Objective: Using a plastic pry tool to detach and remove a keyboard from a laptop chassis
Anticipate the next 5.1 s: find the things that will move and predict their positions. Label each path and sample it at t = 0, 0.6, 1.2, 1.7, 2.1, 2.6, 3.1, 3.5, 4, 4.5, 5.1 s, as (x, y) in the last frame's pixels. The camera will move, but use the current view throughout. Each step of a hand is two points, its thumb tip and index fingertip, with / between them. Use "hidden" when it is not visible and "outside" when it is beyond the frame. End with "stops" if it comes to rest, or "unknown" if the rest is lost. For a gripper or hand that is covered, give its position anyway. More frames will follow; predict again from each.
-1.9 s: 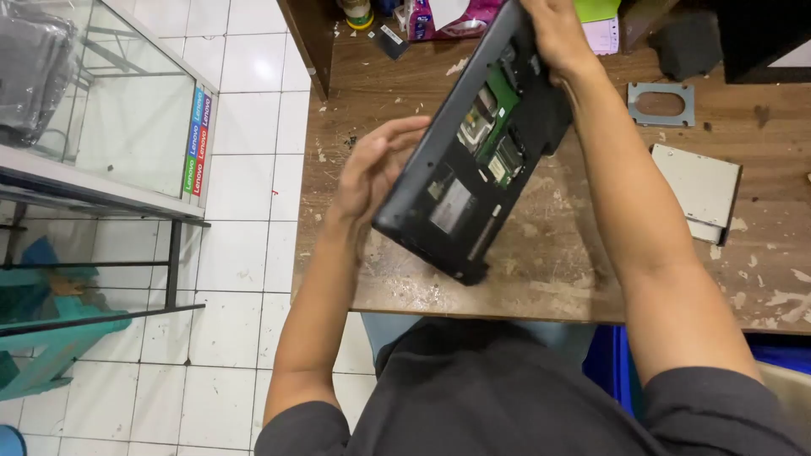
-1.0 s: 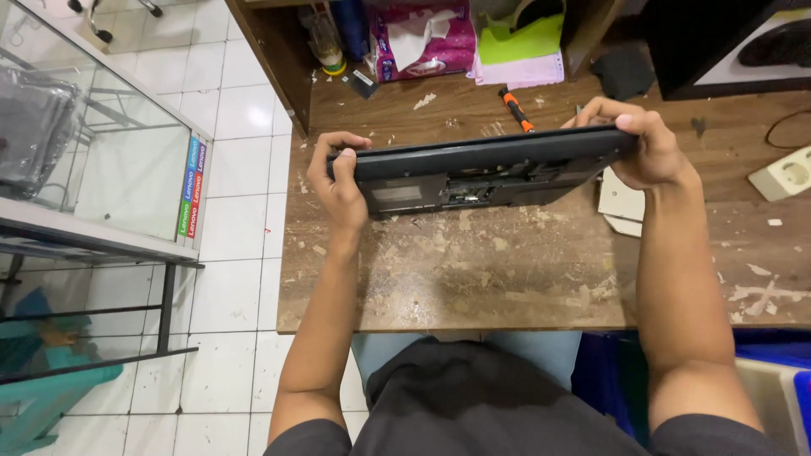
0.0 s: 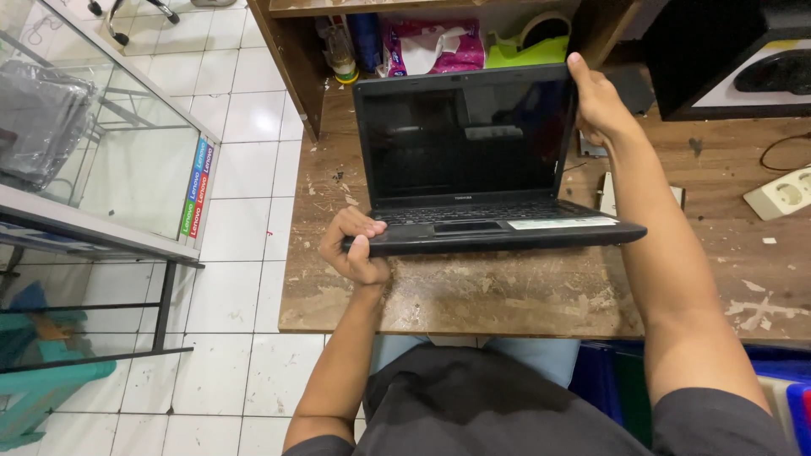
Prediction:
black laptop: (471, 177) (469, 170) (472, 157) (451, 158) (455, 160) (468, 166) (445, 177) (407, 193) (414, 196) (395, 191) (394, 189)
black plastic pry tool: hidden hidden hidden hidden hidden (519, 68) (472, 116) (424, 121) (406, 181) (400, 161) (394, 158)
left hand: (363, 234)/(375, 235) (349, 178)/(354, 200) (345, 109)/(352, 133) (346, 110)/(358, 126) (341, 112)/(353, 129) (337, 152)/(337, 177) (396, 214)/(358, 184) (395, 237)/(366, 226) (371, 253)/(357, 247) (361, 222)/(367, 229) (358, 217)/(364, 227)
right hand: (574, 52)/(561, 86) (539, 89)/(542, 105) (657, 8)/(635, 27) outside/(343, 8) outside/(383, 15) (499, 87)/(524, 64) (449, 131)/(440, 127) (407, 178)/(405, 153) (410, 240)/(410, 230) (401, 226)/(407, 218) (396, 217)/(406, 214)

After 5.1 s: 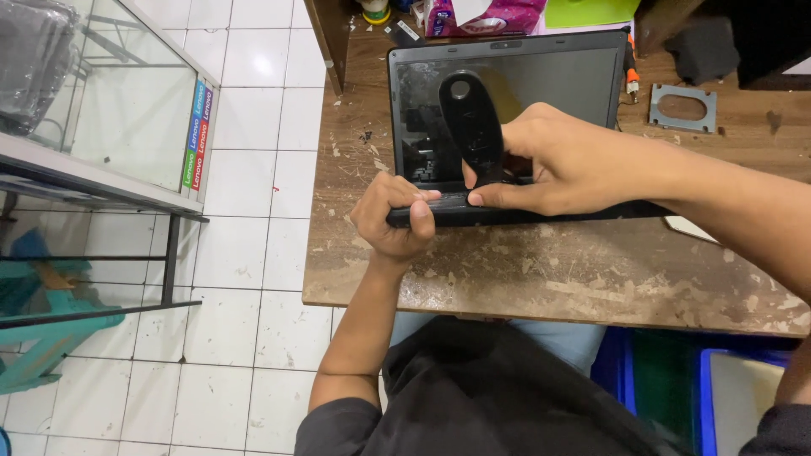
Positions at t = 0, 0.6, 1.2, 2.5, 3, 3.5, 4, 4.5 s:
black laptop: (463, 165) (457, 160) (454, 162) (530, 144) (543, 137) (537, 125) (519, 140) (510, 139)
black plastic pry tool: (474, 129) (473, 127) (467, 134) (564, 72) (585, 89) (616, 62) (599, 58) (605, 66)
left hand: (420, 198)/(419, 207) (416, 185)/(417, 198) (415, 182)/(418, 197) (393, 121)/(402, 143) (395, 118)/(401, 142) (398, 103)/(400, 131) (398, 115)/(398, 141) (399, 119)/(393, 151)
right hand: (471, 203)/(483, 200) (471, 194)/(473, 185) (468, 197)/(472, 193) (573, 144)/(568, 142) (607, 147)/(607, 144) (594, 128)/(598, 119) (531, 138)/(560, 123) (522, 153)/(533, 142)

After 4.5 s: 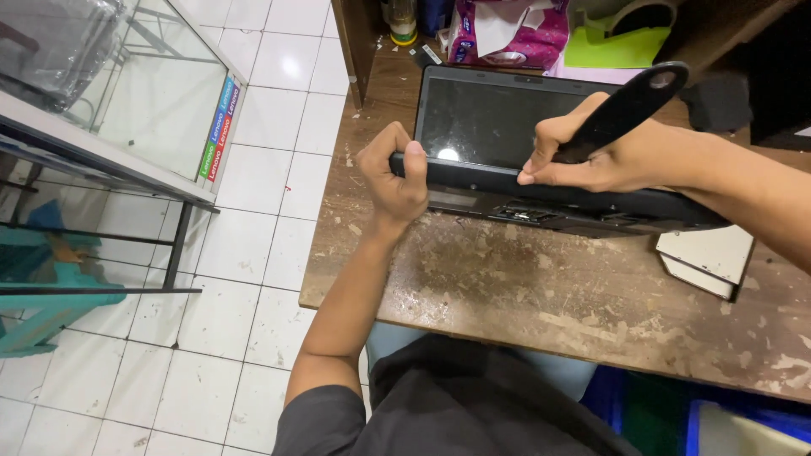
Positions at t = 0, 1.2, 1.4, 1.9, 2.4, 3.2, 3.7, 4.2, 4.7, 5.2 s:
black laptop: (520, 171) (530, 181) (527, 173) (521, 170) (546, 165) (564, 152) (564, 151) (564, 145) (563, 147) (556, 149)
black plastic pry tool: (617, 114) (546, 125) (487, 114) (416, 66) (484, 63) (657, 54) (804, 79) outside (780, 161) (764, 172)
left hand: (415, 141)/(407, 170) (410, 145)/(415, 169) (390, 149)/(408, 166) (393, 142)/(400, 136) (433, 118)/(424, 132) (435, 85)/(436, 95) (436, 77)/(438, 89) (443, 64)/(447, 72) (441, 64)/(448, 75) (522, 85)/(523, 65)
right hand: (529, 186)/(542, 176) (469, 176)/(495, 163) (421, 165)/(429, 155) (391, 156)/(401, 146) (475, 149)/(464, 135) (626, 133)/(646, 121) (707, 123)/(741, 119) (742, 130)/(745, 141) (709, 155)/(716, 166) (698, 161)/(699, 173)

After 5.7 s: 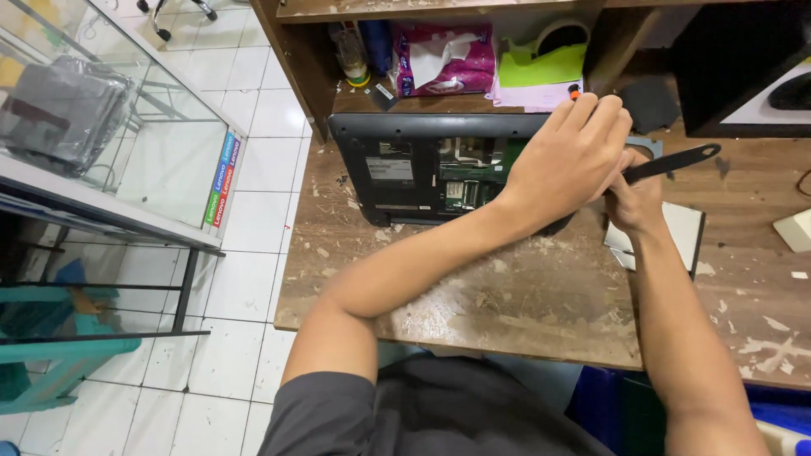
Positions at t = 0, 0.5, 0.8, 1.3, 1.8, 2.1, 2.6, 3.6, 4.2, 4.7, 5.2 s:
black laptop: (469, 165) (466, 165) (464, 168) (462, 169) (463, 172) (466, 176) (466, 176) (459, 172) (452, 169) stops
black plastic pry tool: (664, 165) (652, 169) (641, 171) hidden hidden hidden hidden (602, 194) (600, 203) (682, 149) (528, 81)
left hand: (635, 149)/(607, 127) (622, 150)/(609, 120) (620, 147)/(604, 122) (598, 139)/(603, 132) (587, 137)/(610, 133) (592, 135)/(611, 135) (591, 132)/(611, 131) (554, 160)/(537, 125) (510, 156)/(509, 122) (508, 156)/(509, 123) (506, 149)/(510, 118)
right hand: (604, 166)/(616, 180) (594, 178)/(605, 181) (579, 196)/(583, 181) (576, 213)/(572, 201) (576, 219)/(568, 201) (573, 220)/(567, 200) (569, 224)/(565, 198) (561, 234)/(556, 205) (558, 235)/(556, 209) (636, 186)/(643, 171) (510, 78)/(523, 104)

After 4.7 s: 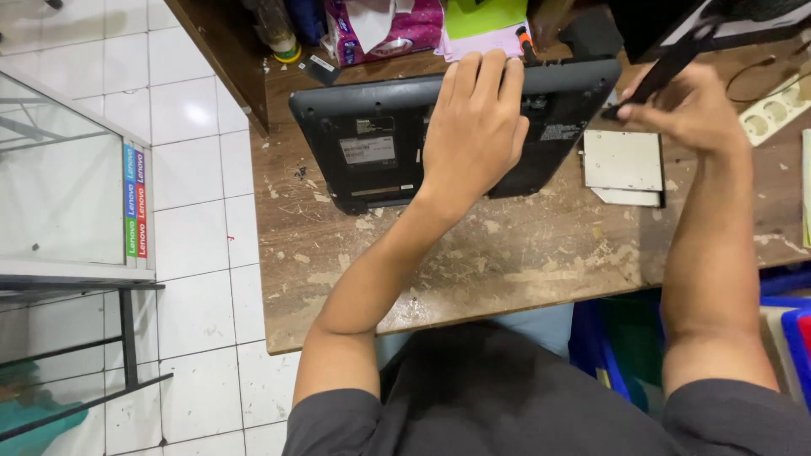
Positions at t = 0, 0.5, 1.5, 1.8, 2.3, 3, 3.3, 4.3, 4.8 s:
black laptop: (446, 133) (446, 136) (437, 138) (434, 138) (428, 146) (425, 160) (430, 162) (433, 160) (440, 160)
black plastic pry tool: (661, 72) (523, 17) (335, 18) (284, 28) (231, 94) (272, 156) (281, 174) (287, 187) (304, 184)
left hand: (511, 107)/(511, 69) (509, 99)/(510, 64) (508, 100)/(515, 92) (515, 107)/(517, 103) (515, 115)/(517, 98) (523, 128)/(534, 107) (532, 135)/(542, 105) (532, 141)/(531, 104) (543, 157)/(550, 108)
right hand: (621, 117)/(624, 102) (504, 16)/(515, 47) (319, 86)/(305, 59) (275, 99)/(272, 80) (280, 147)/(269, 141) (312, 181)/(300, 177) (315, 193)/(311, 186) (319, 200)/(310, 207) (333, 208)/(327, 209)

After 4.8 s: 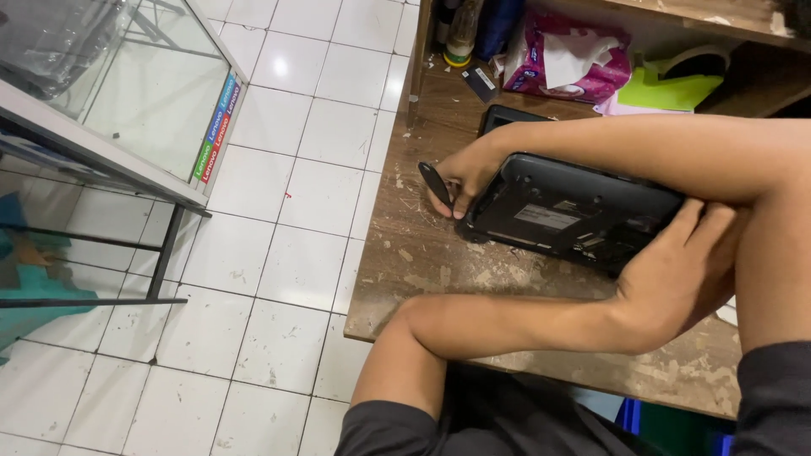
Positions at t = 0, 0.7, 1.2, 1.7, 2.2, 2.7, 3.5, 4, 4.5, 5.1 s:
black laptop: (602, 218) (601, 215) (604, 207) (622, 206) (612, 224) (606, 229) (600, 218) (587, 196) (588, 193) (565, 192)
black plastic pry tool: (437, 185) (441, 211) (444, 94) (461, 119) stops
left hand: (730, 260)/(762, 217) (728, 264)/(753, 226) (716, 245)/(745, 198) (741, 254)/(751, 263) (727, 333)/(758, 335) (468, 280)/(460, 222) (484, 239)/(468, 224) (493, 244)/(461, 222) (492, 219)/(464, 195) (483, 164)/(466, 162)
right hand: (460, 218)/(454, 217) (456, 230)/(458, 212) (446, 111)/(449, 84) (543, 104)/(536, 77) (678, 137)/(677, 134) (693, 122)/(696, 129) (764, 134)/(770, 138) unknown

